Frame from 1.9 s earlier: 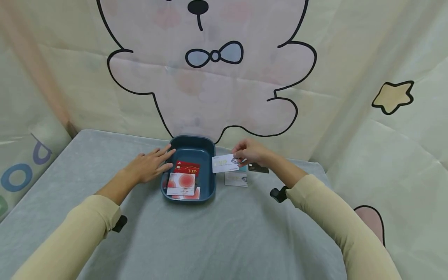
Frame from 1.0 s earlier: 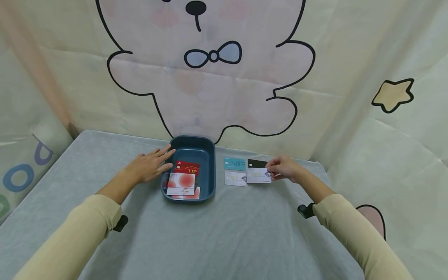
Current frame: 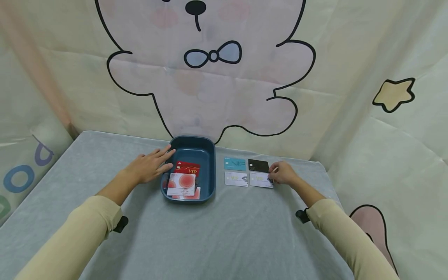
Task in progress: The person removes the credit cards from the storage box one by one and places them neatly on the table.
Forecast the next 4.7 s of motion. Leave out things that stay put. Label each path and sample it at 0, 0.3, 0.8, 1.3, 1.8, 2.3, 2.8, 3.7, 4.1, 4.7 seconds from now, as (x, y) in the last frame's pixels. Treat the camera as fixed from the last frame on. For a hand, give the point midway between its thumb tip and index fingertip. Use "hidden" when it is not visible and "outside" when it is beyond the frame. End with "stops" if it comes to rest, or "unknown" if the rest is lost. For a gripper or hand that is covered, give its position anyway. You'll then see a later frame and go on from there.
right hand: (273, 176) (272, 173) (249, 150) (216, 150) (199, 163) (195, 164) (191, 167) stops

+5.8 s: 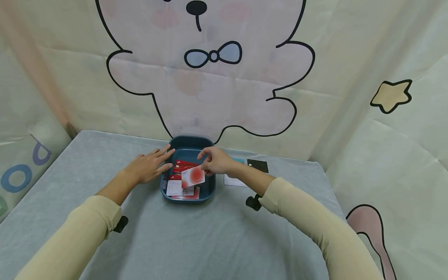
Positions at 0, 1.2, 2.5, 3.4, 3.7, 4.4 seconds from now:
white card with red circles: (193, 177) (235, 183) (236, 196) (230, 196) stops
right hand: (201, 164) (247, 177) (247, 189) (212, 163) (204, 168) (194, 174)

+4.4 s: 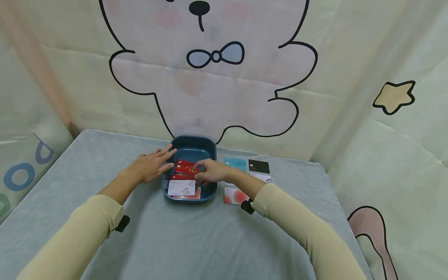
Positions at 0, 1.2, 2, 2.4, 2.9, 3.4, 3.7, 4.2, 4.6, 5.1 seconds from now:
pale pink floral card: (182, 187) (181, 187) (181, 186) (180, 185) (181, 183) (191, 178) (206, 176) (238, 182) (252, 190) (265, 197)
right hand: (195, 174) (188, 175) (189, 174) (190, 177) (192, 175) (202, 169) (218, 168) (251, 177) (264, 185) (275, 192)

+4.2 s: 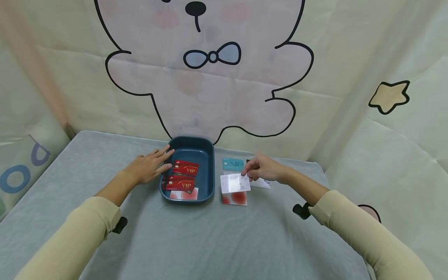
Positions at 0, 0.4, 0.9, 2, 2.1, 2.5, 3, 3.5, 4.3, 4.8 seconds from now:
pale pink floral card: (235, 183) (249, 191) (263, 197) stops
right hand: (248, 177) (262, 185) (273, 191) (271, 197) (269, 195) (251, 173) (217, 155) (201, 159) (193, 158) (193, 158)

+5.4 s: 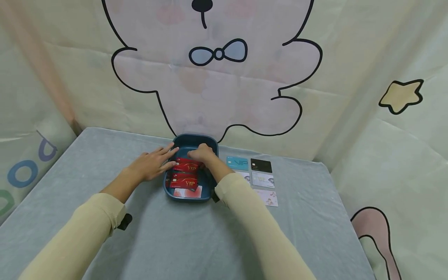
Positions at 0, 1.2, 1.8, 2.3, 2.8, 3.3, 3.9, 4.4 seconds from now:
red VIP card: (187, 166) (185, 166) (184, 165) (187, 164) (196, 166) (207, 167) (236, 193) (240, 213)
right hand: (195, 155) (198, 156) (199, 158) (199, 158) (207, 158) (220, 160) (249, 186) (253, 206)

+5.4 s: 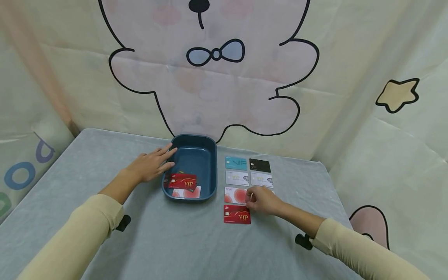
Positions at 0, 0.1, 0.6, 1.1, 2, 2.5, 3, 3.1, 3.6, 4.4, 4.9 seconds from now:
right hand: (248, 204) (246, 198) (222, 163) (202, 164) (192, 169) (190, 169) (189, 169) (189, 169) (191, 169) (191, 171) (195, 168)

